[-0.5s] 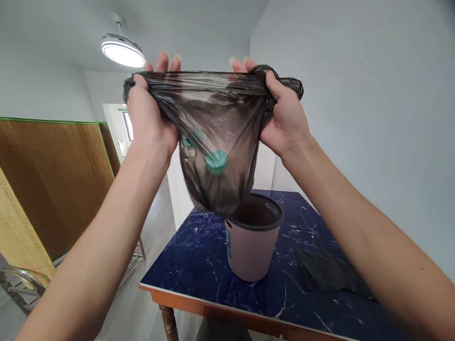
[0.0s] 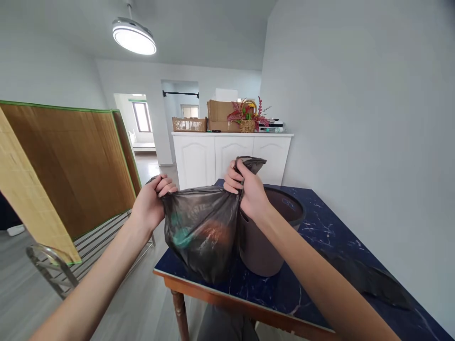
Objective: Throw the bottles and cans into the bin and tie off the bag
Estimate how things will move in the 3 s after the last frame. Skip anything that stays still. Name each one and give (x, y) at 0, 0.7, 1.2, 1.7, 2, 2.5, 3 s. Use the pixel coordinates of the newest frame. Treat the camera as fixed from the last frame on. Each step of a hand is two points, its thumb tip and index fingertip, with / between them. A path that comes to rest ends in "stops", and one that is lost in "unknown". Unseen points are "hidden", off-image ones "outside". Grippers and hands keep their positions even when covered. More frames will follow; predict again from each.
black garbage bag with bottles and cans: (203, 230) (191, 256) (191, 276) (196, 287) (207, 273) stops
left hand: (166, 176)/(159, 178) (200, 210)/(197, 219) (190, 239)/(204, 234) (196, 245)/(208, 239) (204, 254)/(175, 219) (196, 239)/(195, 251) unknown
right hand: (233, 153)/(234, 169) (191, 222)/(195, 228) (167, 271)/(169, 244) (174, 244)/(175, 245) (190, 216)/(180, 233) (199, 243)/(210, 251) (215, 226)/(210, 229)

